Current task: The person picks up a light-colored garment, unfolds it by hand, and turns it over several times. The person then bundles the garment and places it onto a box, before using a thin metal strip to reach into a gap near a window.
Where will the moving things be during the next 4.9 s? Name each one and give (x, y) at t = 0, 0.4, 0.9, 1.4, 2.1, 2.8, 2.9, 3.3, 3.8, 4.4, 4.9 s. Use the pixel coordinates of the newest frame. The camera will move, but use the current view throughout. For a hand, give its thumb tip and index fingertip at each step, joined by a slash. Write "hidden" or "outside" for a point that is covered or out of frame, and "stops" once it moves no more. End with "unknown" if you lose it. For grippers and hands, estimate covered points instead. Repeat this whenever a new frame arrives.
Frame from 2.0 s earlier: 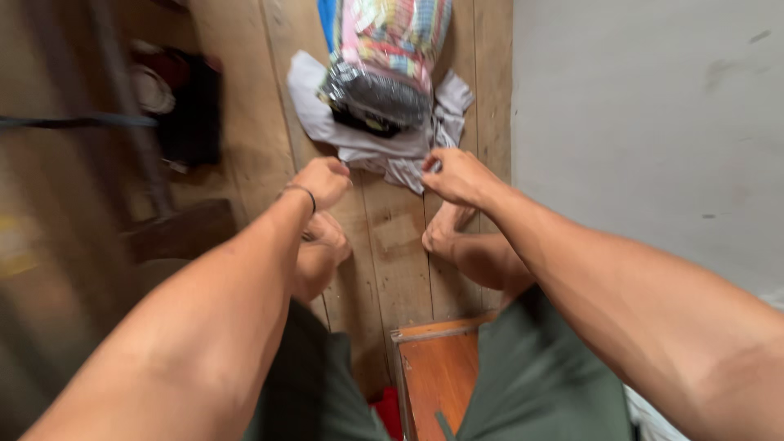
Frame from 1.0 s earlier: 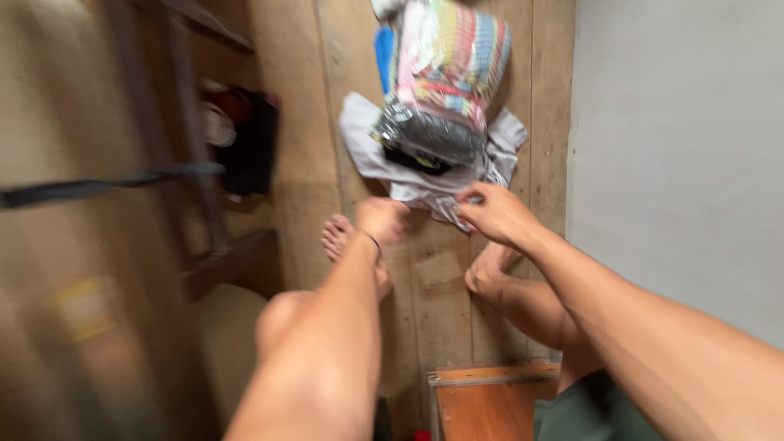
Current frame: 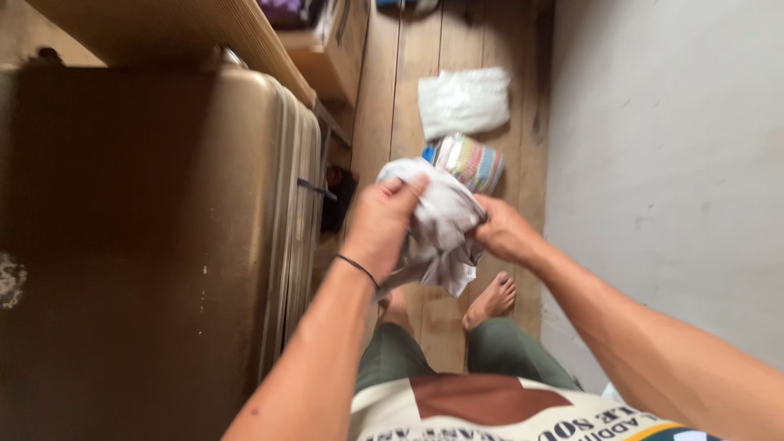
light gray garment: (435, 220) (398, 77) outside (479, 77) (473, 86) (478, 87) (478, 94) (508, 117) (540, 133) (602, 170) (731, 154)
left hand: (427, 182)/(436, 186) outside outside outside outside (396, 23)/outside (398, 13)/outside outside/(455, 1) (574, 139)/(524, 80) (597, 107)/(610, 95) (707, 22)/(669, 5)
right hand: (462, 232)/(450, 208) (555, 42)/(529, 64) outside (490, 78)/(476, 88) outside outside outside (619, 42)/(584, 50) (603, 58)/(562, 65) (683, 142)/(664, 107) (773, 173)/(738, 143)

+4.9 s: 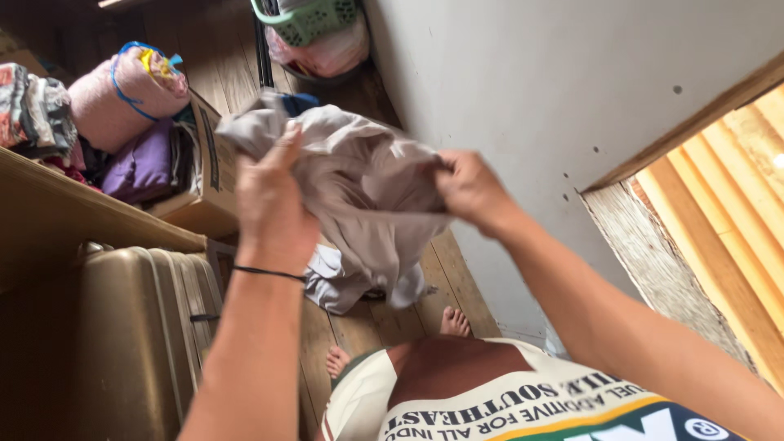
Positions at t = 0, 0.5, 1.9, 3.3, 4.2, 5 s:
light gray garment: (361, 190) (401, 234) (251, 378) outside outside outside
left hand: (292, 136)/(278, 133) (349, 240)/(306, 223) (169, 319)/(222, 326) (98, 372)/(138, 368) (86, 385)/(104, 389) (65, 377)/(99, 391)
right hand: (432, 180)/(404, 171) (401, 167)/(399, 182) (193, 333)/(200, 321) (137, 368)/(160, 387) (125, 388)/(145, 397) (118, 370)/(117, 387)

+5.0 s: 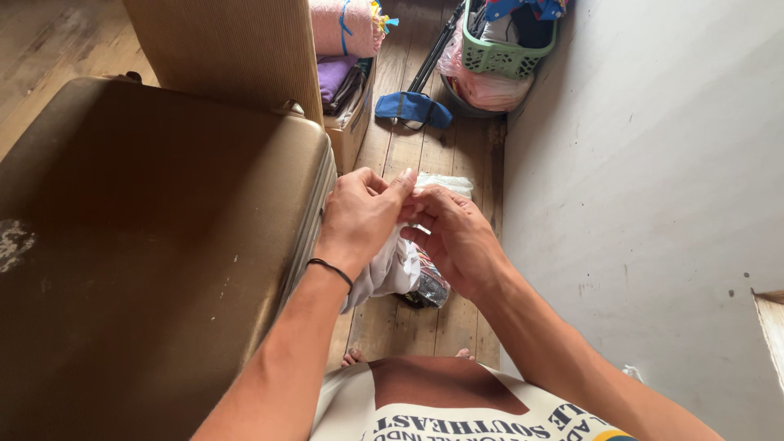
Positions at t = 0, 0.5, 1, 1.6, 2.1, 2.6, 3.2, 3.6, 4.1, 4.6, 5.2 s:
light gray garment: (386, 267) (393, 277) (394, 255) (370, 227) (375, 257) (378, 251) (402, 252) (412, 230) (399, 229) (418, 266) (478, 289)
left hand: (412, 170)/(400, 197) (404, 202)/(397, 212) (403, 164)/(395, 173) (370, 93)/(373, 106) (408, 149)/(408, 163) (401, 160)/(404, 164) (310, 293)/(296, 267) (272, 211)/(281, 223) (272, 163)/(294, 163) (369, 207)/(385, 207) (430, 254)/(430, 227)
right hand: (424, 192)/(415, 203) (414, 214)/(406, 232) (423, 215)/(420, 234) (440, 236)/(436, 251) (397, 233)/(408, 214) (408, 217)/(397, 222) (540, 157)/(521, 166) (561, 149)/(550, 140) (520, 192)/(535, 180) (515, 239)/(520, 252) (535, 295)/(528, 294)

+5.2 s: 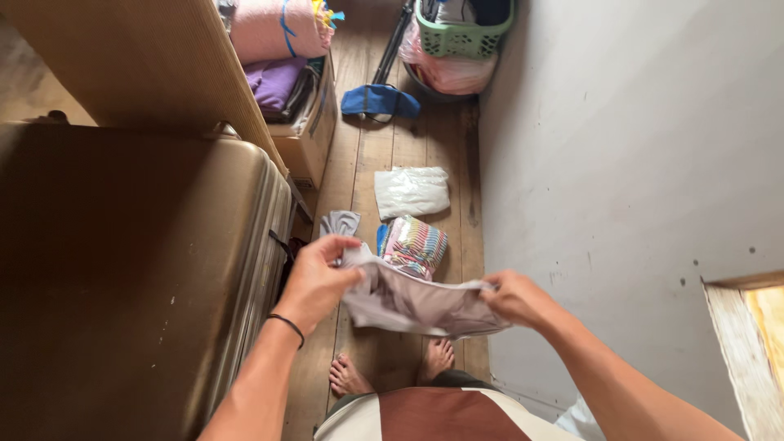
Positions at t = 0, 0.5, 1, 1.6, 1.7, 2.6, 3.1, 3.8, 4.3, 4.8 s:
light gray garment: (416, 304) (405, 219) (407, 298) (408, 283) (411, 245) (384, 180) (392, 184) (400, 268) (407, 234) (399, 184)
left hand: (357, 277)/(357, 247) (283, 164)/(273, 145) (306, 313)/(304, 300) (317, 221)/(295, 190) (320, 162)/(291, 121) (286, 200)/(264, 166) (254, 84)/(208, 22) (307, 231)/(320, 227) (409, 184)/(415, 162) (519, 242)/(510, 231)
right hand: (479, 301)/(475, 299) (557, 144)/(540, 135) (522, 265)/(512, 258) (479, 224)/(466, 226) (491, 127)/(471, 137) (505, 158)/(495, 160) (535, 73)/(524, 75) (500, 212)/(483, 216) (415, 202)/(401, 204) (394, 175)/(373, 177)

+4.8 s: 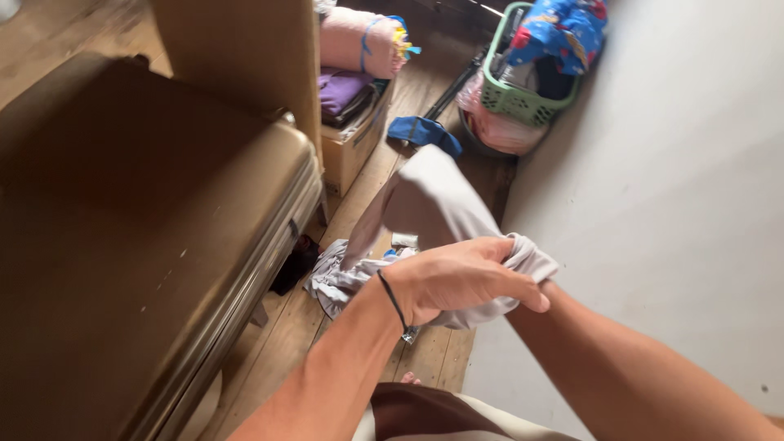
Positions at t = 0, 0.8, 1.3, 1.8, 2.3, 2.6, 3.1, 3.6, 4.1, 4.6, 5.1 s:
light gray garment: (441, 214) (364, 229) (377, 217) (371, 233) (278, 240) (262, 215) (274, 253) (308, 250) (313, 261) (310, 268) (320, 247)
left hand: (546, 302)/(537, 291) (355, 196)/(351, 196) (396, 241)/(410, 263) (372, 253)/(374, 261) (176, 173)/(181, 175) (131, 143)/(134, 145) (309, 216)/(304, 217) (318, 203)/(328, 213) (323, 204)/(328, 219) (323, 207)/(324, 227) (330, 228)/(330, 241)
right hand: (435, 205)/(415, 201) (349, 144)/(329, 136) (380, 177)/(370, 177) (373, 158)/(358, 158) (424, 204)/(418, 201) (424, 200)/(409, 205) (315, 220)/(299, 206) (346, 218)/(360, 223) (318, 260)/(334, 253) (315, 269)/(324, 271) (344, 196)/(340, 205)

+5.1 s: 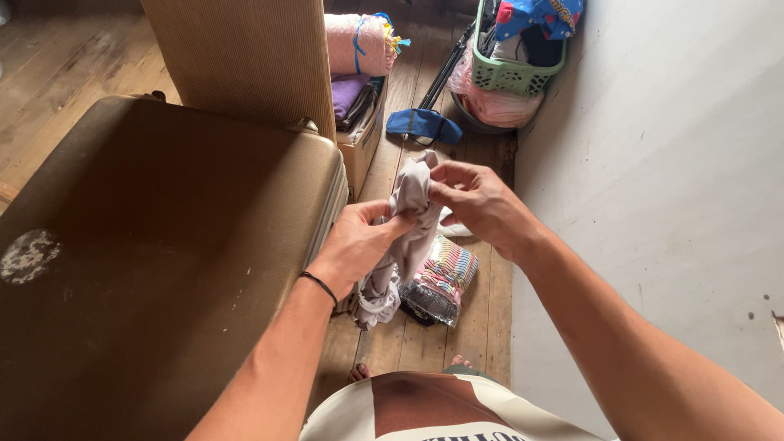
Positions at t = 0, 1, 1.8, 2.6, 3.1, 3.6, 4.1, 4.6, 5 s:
light gray garment: (408, 233) (401, 248) (391, 235) (382, 226) (384, 227) (400, 236) (400, 215) (396, 229) (396, 229)
left hand: (417, 213)/(413, 226) (407, 198)/(409, 219) (370, 189)/(375, 203) (359, 180)/(357, 191) (363, 183)/(359, 191) (408, 216)/(406, 195) (400, 177)/(387, 163) (377, 157)/(397, 181) (366, 145)/(398, 162)
right hand: (425, 181)/(417, 191) (415, 216)/(417, 201) (418, 208)/(449, 222) (424, 205)/(419, 198) (437, 198)/(417, 187) (420, 201)/(410, 139) (447, 172)/(425, 122) (447, 172)/(438, 127) (421, 200)/(424, 173)

